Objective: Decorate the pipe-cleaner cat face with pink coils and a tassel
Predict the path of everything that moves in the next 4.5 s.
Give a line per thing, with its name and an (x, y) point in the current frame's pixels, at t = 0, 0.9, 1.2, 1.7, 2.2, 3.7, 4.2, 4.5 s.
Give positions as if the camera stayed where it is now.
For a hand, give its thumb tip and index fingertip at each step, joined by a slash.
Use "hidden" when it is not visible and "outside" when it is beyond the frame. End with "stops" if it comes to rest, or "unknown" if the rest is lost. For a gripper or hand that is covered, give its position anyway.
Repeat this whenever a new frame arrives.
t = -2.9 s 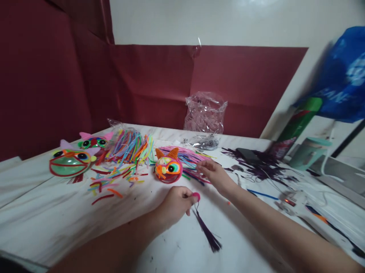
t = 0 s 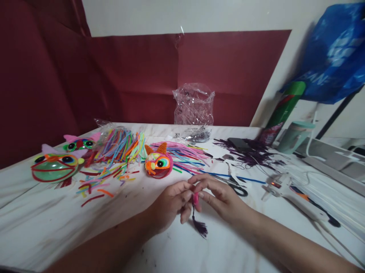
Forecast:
pink pipe-cleaner coil with purple tassel: (196, 199) (197, 191) (197, 190) (196, 191) (198, 184) (206, 189) (199, 198) (194, 192)
left hand: (194, 190)/(196, 197) (197, 194)/(194, 201) (198, 196)/(196, 204) (198, 196)/(197, 192) (199, 194)/(196, 195) (200, 210)/(194, 209) (196, 202)/(195, 210) (186, 196)/(191, 204)
right hand: (199, 192)/(195, 198) (200, 185)/(196, 188) (197, 185)/(199, 189) (198, 186)/(197, 190) (200, 180)/(201, 186) (208, 185)/(207, 191) (200, 193)/(199, 196) (198, 195)/(195, 195)

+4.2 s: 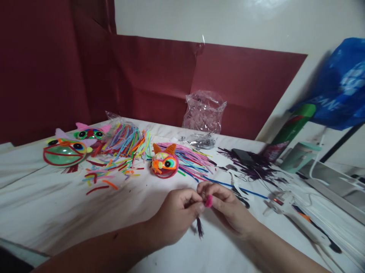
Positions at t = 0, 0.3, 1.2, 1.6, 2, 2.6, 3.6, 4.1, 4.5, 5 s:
pink pipe-cleaner coil with purple tassel: (208, 202) (202, 195) (199, 192) (198, 189) (199, 189) (194, 185) stops
white hot glue gun: (292, 212) (292, 212) (292, 212) (292, 212) (287, 200) (293, 202) (240, 224) stops
left hand: (204, 205)/(202, 213) (194, 198)/(198, 206) (198, 198)/(194, 201) (196, 190)/(190, 195) (199, 191)/(193, 196) (193, 187)/(192, 192) stops
right hand: (210, 197)/(208, 200) (208, 198)/(203, 198) (204, 190)/(202, 198) (240, 175)/(235, 176) (292, 212)/(289, 207) (281, 212)/(280, 206) (233, 227)/(237, 234) (231, 227)/(238, 236) (233, 227)/(241, 237) (235, 227)/(240, 236)

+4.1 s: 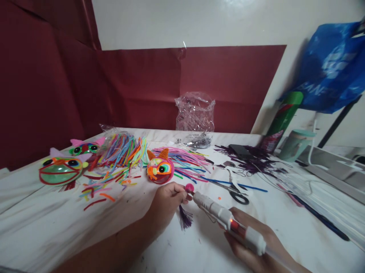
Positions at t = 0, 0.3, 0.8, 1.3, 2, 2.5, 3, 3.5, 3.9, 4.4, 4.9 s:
pink pipe-cleaner coil with purple tassel: (189, 189) (190, 189) (190, 189) (188, 186) (191, 189) (193, 191) (193, 193) (192, 194) (193, 192) (194, 192) (201, 186)
white hot glue gun: (233, 224) (233, 225) (233, 225) (267, 190) (268, 198) (273, 208) stops
right hand: (226, 228)/(233, 237) (228, 227)/(235, 237) (229, 227)/(234, 236) (260, 198)/(259, 199) (246, 197)/(241, 196) (193, 191)/(194, 200) (193, 195)/(193, 200) (192, 194)/(196, 205) (194, 191)/(195, 202) (194, 191)/(197, 204) (202, 185)/(206, 196)

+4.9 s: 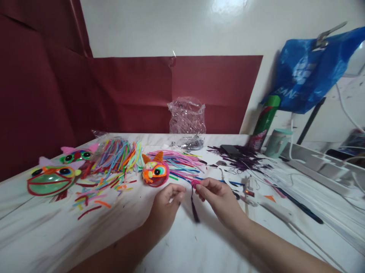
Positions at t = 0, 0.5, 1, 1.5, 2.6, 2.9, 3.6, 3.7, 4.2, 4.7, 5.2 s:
pink pipe-cleaner coil with purple tassel: (194, 185) (186, 200) (187, 196) (179, 191) (180, 185) (174, 184) (132, 176) (131, 172) (149, 181) (162, 178) (155, 174)
pipe-cleaner cat face with orange ears: (156, 172) (156, 172) (156, 172) (156, 172) (156, 172) (156, 172) (156, 172) (156, 172) (166, 182) (177, 180) (177, 179)
left hand: (185, 194)/(185, 194) (186, 195)/(185, 196) (185, 193)/(186, 198) (176, 188)/(176, 192) (180, 190)/(180, 184) (174, 182)/(174, 184) (132, 173)/(131, 176) (134, 172)/(132, 173) (151, 178)/(150, 179) (163, 176)/(162, 178) (155, 173)/(155, 174)
right hand: (195, 184)/(200, 194) (191, 200)/(184, 195) (191, 188)/(189, 196) (184, 186)/(182, 193) (181, 181)/(186, 189) (183, 179)/(183, 186) (171, 178)/(173, 176) (165, 174)/(169, 168) (165, 174)/(166, 169) (180, 170)/(179, 166) (183, 170)/(181, 168)

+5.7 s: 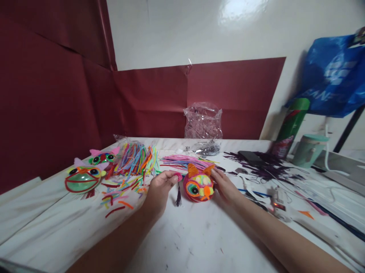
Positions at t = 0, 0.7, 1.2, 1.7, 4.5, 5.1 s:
pink pipe-cleaner coil with purple tassel: (179, 178) (191, 197) (198, 186) (188, 186) (172, 174) (175, 176)
white hot glue gun: (291, 214) (291, 214) (291, 214) (291, 214) (307, 192) (230, 205)
left hand: (177, 177)/(177, 176) (190, 195)/(191, 200) (190, 191)/(191, 190) (186, 186)/(188, 186) (174, 173)/(173, 172) (174, 176)/(174, 178)
right hand: (211, 169)/(207, 169) (194, 195)/(195, 199) (199, 183)/(202, 188) (199, 183)/(200, 188) (302, 197)/(297, 204) (221, 214)/(212, 206)

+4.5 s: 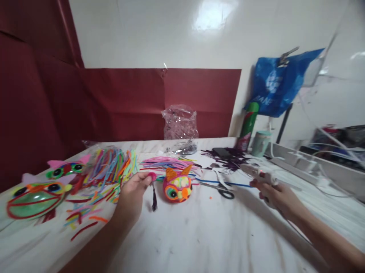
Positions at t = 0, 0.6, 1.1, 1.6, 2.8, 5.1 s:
pink pipe-cleaner coil with purple tassel: (152, 177) (155, 179) (156, 181) (156, 181) (156, 181) (160, 181)
white hot glue gun: (263, 177) (206, 199) (205, 199) (205, 200) (205, 200) (243, 192)
left hand: (155, 176)/(154, 176) (154, 180)/(154, 181) (155, 180)/(155, 182) (155, 181)/(156, 182) (156, 181)/(156, 182) (160, 181)/(160, 182)
right hand: (261, 182)/(258, 189) (199, 209)/(192, 203) (198, 211)/(191, 209) (197, 211)/(193, 213) (197, 211)/(193, 215) (243, 192)/(242, 187)

